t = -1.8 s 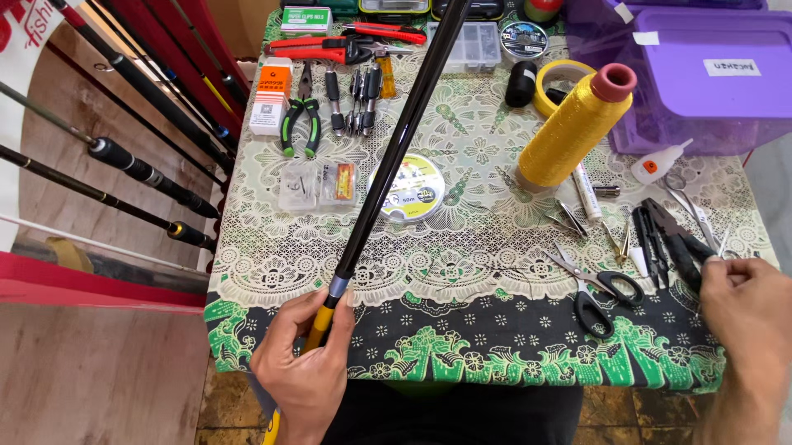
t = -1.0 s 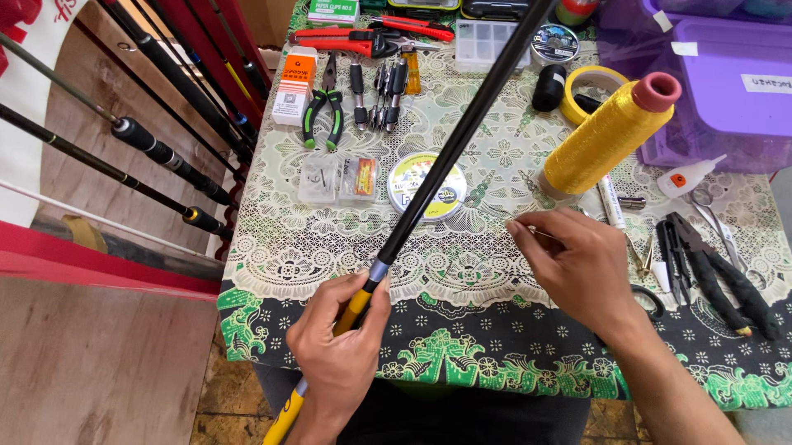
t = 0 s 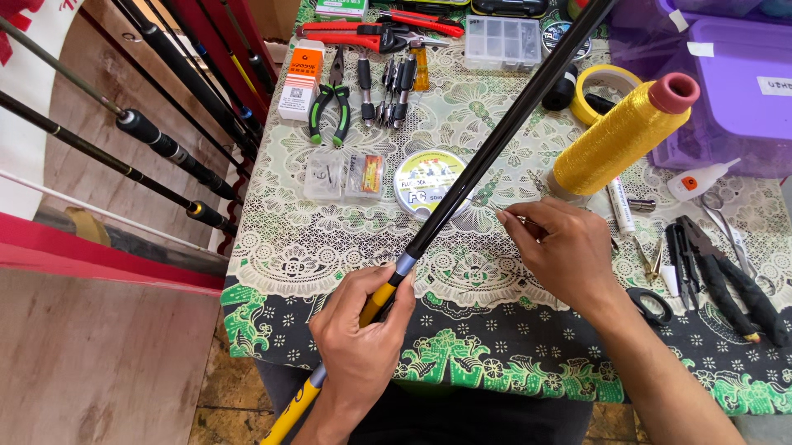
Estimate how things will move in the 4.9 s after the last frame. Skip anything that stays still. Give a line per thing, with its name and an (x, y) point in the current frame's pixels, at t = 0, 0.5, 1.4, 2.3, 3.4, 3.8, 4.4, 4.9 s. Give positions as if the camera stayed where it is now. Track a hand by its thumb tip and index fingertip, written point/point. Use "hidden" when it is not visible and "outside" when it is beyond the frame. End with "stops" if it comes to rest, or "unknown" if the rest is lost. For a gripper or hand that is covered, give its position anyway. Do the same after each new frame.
black and yellow fishing rod: (441, 214) (456, 215) (506, 231) (483, 226) (458, 226) (466, 222) (488, 190) (483, 187)
thin metal pin: (488, 206) (528, 239) (493, 312) hidden (736, 302) (754, 285) hidden hidden
left hand: (409, 278)/(394, 269) (423, 279)/(406, 269) (456, 287)/(441, 285) (445, 291)/(430, 281) (425, 294)/(406, 283) (430, 292)/(412, 280) (448, 257)/(431, 239) (441, 252)/(427, 233)
right hand: (503, 213)/(508, 214) (539, 252)/(541, 251) (525, 329)/(538, 332) (679, 320)/(688, 318) (739, 279)/(750, 308) (734, 269)/(751, 305) (665, 215)/(677, 233) (654, 239)/(657, 244)

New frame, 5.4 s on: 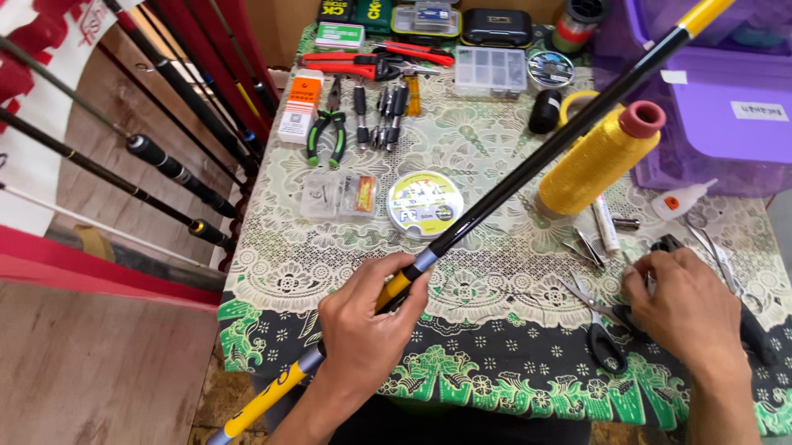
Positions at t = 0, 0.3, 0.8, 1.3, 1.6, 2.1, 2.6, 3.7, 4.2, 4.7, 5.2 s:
black and yellow fishing rod: (471, 218) (473, 216) (474, 209) (456, 222) (461, 207) (479, 200) (496, 178) (505, 172) (503, 172) (522, 157) (511, 149)
metal nail clipper: hidden hidden (638, 221) (462, 209) (457, 202) (498, 182) (520, 171) (525, 167) (526, 169) (563, 119) hidden
left hand: (424, 277)/(411, 261) (426, 274)/(409, 259) (438, 275)/(411, 241) (427, 266)/(415, 220) (437, 243)/(429, 209) (461, 227)/(459, 196) (479, 206)/(480, 173) (486, 196)/(492, 168) (484, 196)/(489, 170) (479, 198)/(477, 133) (458, 207)/(444, 147)
right hand: (628, 271)/(641, 280) (664, 269)/(680, 266) (630, 245)/(623, 256) (465, 245)/(459, 169) (462, 234)/(452, 184) (504, 222)/(506, 162) (524, 206)/(533, 149) (533, 201)/(545, 144) (529, 203)/(541, 151) (555, 162)/(593, 87) outside/(777, 130)

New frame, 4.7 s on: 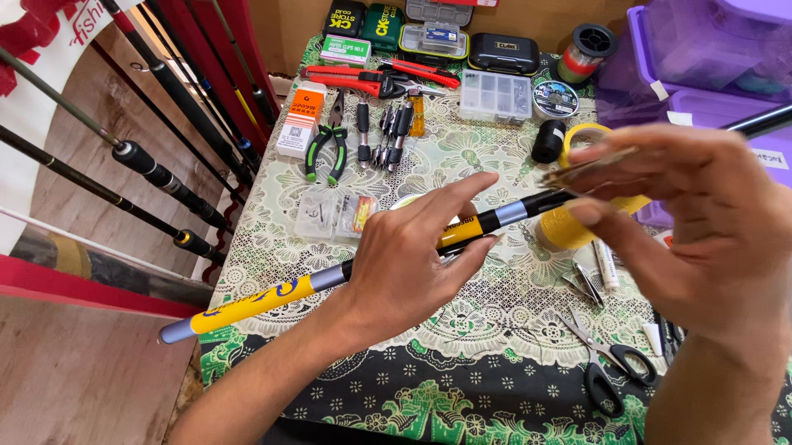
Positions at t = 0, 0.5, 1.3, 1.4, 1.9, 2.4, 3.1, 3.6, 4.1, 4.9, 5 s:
black and yellow fishing rod: (538, 203) (529, 197) (446, 245) (442, 252) (485, 285) (497, 278) (493, 273) (499, 271) (503, 276) stops
metal nail clipper: (587, 171) hidden hidden hidden hidden (628, 336) stops
left hand: (489, 240)/(492, 175) (469, 252)/(458, 189) (407, 329)/(373, 269) (407, 339)/(374, 277) (454, 375)/(423, 314) (460, 379)/(433, 308) (472, 388)/(433, 350) (456, 370)/(454, 339) (458, 375)/(428, 320) (457, 377)/(446, 342) (457, 377)/(447, 345)
right hand: (576, 215)/(621, 142) outside/(783, 182) (621, 316)/(640, 330) (620, 320)/(636, 332) (576, 354)/(577, 343) (509, 386)/(492, 369) (539, 386)/(529, 387) (546, 378)/(538, 383) (544, 378)/(536, 382) stops

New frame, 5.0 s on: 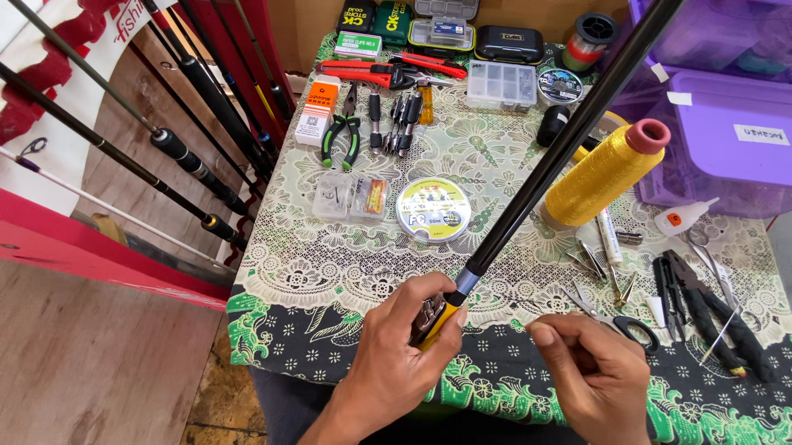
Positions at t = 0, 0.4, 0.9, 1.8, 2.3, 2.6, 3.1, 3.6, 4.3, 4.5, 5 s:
left hand: (463, 320)/(453, 293) (458, 314)/(456, 294) (463, 319)/(433, 283) (459, 310)/(423, 283) (415, 283)/(418, 284) (469, 325)/(429, 301) (460, 323)/(454, 303) (458, 309)/(430, 288) (450, 318)/(457, 310) (445, 314)/(465, 322) (474, 341)/(450, 319)

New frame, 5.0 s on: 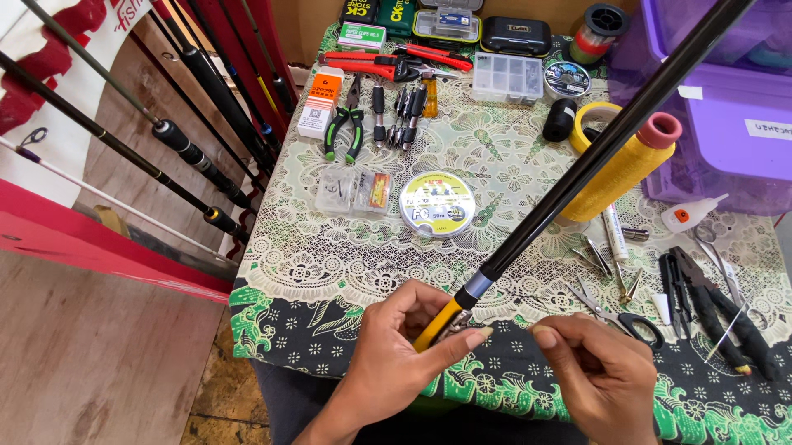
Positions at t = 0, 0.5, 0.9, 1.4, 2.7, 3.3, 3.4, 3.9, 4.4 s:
black and yellow fishing rod: (521, 236) (512, 229) (515, 233) (508, 238) stops
left hand: (481, 337)/(455, 315) (475, 331)/(447, 307) (465, 323)/(466, 291) (464, 326)/(470, 304) (455, 314)/(474, 319) (455, 316)/(477, 309) (454, 316)/(476, 311) (452, 315)/(475, 307) (455, 317)/(478, 330)

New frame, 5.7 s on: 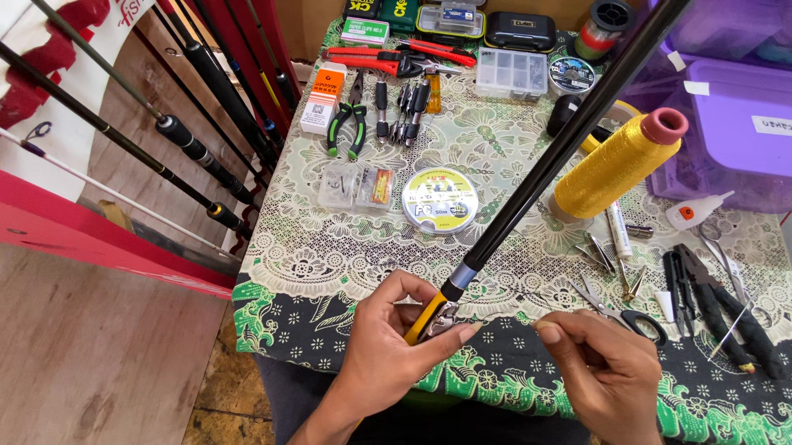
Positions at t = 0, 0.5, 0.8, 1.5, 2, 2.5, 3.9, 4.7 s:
black and yellow fishing rod: (500, 225) (502, 228) (505, 226) (518, 230) (520, 231) (521, 228) (532, 242) (533, 243)
left hand: (473, 331)/(436, 311) (474, 328)/(454, 312) (465, 323)/(432, 306) (474, 323)/(454, 302) (467, 318)/(476, 319) (475, 329)/(454, 310) (487, 329)/(491, 309) (502, 329)/(499, 323)
right hand: (545, 328)/(540, 330) (543, 328)/(538, 329) (542, 327)/(540, 328) (543, 326)/(539, 323) (538, 322)/(535, 331) (536, 320)/(532, 324) (529, 318)/(527, 325) (527, 319)/(522, 320)

